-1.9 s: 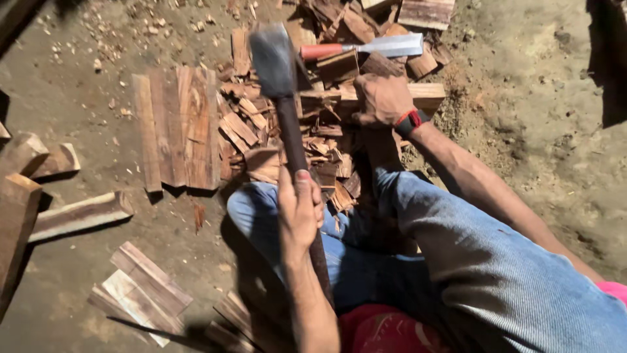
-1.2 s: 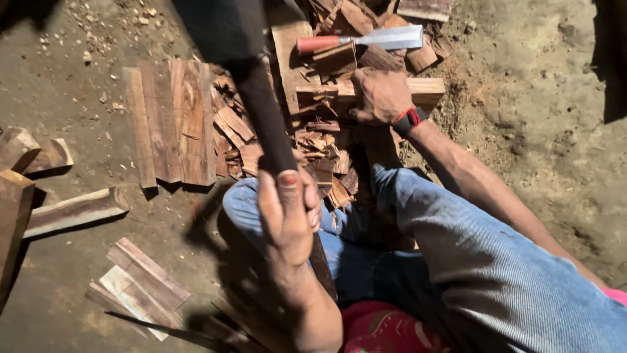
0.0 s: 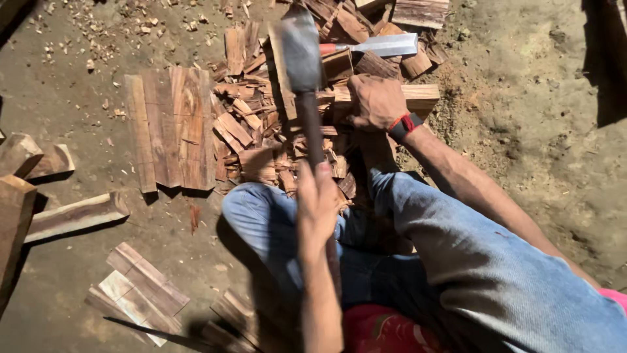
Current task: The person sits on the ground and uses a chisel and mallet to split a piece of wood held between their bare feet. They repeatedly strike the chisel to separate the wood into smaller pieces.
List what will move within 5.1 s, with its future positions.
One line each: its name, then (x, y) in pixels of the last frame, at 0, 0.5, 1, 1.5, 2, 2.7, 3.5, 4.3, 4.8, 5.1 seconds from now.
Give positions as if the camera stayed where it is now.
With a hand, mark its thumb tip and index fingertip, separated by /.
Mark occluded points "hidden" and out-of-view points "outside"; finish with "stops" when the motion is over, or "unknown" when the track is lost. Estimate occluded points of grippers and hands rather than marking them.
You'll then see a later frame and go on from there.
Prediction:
adze with dark wooden handle: (309, 113) (264, 104) (215, 99) (184, 85) (270, 94) (256, 101) (286, 142) (290, 144) (289, 143) (289, 133)
left hand: (320, 163)/(326, 167) (296, 170)/(302, 169) (269, 185)/(283, 168) (258, 190)/(268, 168) (286, 175)/(291, 175) (282, 172)/(291, 164) (299, 178)/(307, 178) (300, 180)/(307, 169) (299, 180)/(306, 173) (301, 171)/(307, 174)
right hand: (352, 120)/(362, 87) (351, 117)/(362, 89) (348, 119)/(364, 88) (350, 119)/(359, 81) (350, 118)/(360, 81) (352, 121)/(364, 88) (351, 114)/(354, 71) (352, 117)/(359, 82) stops

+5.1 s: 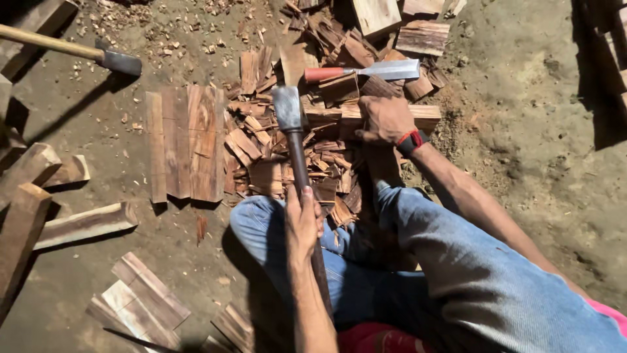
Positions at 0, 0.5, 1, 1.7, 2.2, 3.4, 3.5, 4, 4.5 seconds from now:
adze with dark wooden handle: (296, 149) (311, 141) (295, 128) (302, 133) (316, 136) (304, 139) (282, 127) (289, 130) (297, 144)
left hand: (307, 186)/(312, 189) (313, 174)/(314, 171) (309, 176)/(312, 179) (317, 171)/(322, 173) (326, 171)/(328, 173) (317, 177)/(322, 179) (299, 182)/(306, 179) (301, 172)/(304, 174) (309, 182)/(309, 179)

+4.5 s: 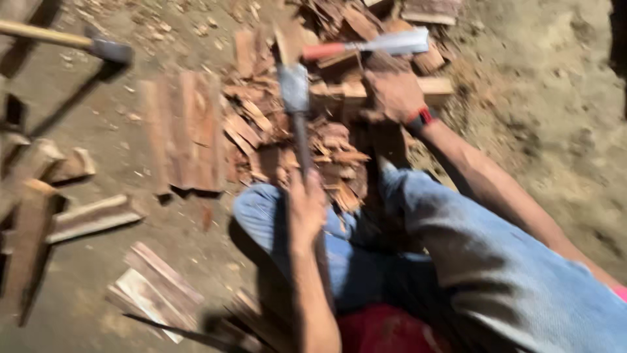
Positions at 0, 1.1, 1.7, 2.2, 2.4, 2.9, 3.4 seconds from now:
adze with dark wooden handle: (300, 129) (292, 109) (294, 96) (299, 106) (305, 116) (291, 107) (287, 102)
left hand: (315, 169)/(314, 165) (307, 158)/(314, 156) (312, 157)/(317, 156) (312, 161)/(320, 160) (321, 161)/(326, 161) (307, 164)/(315, 162) (303, 167)/(309, 157)

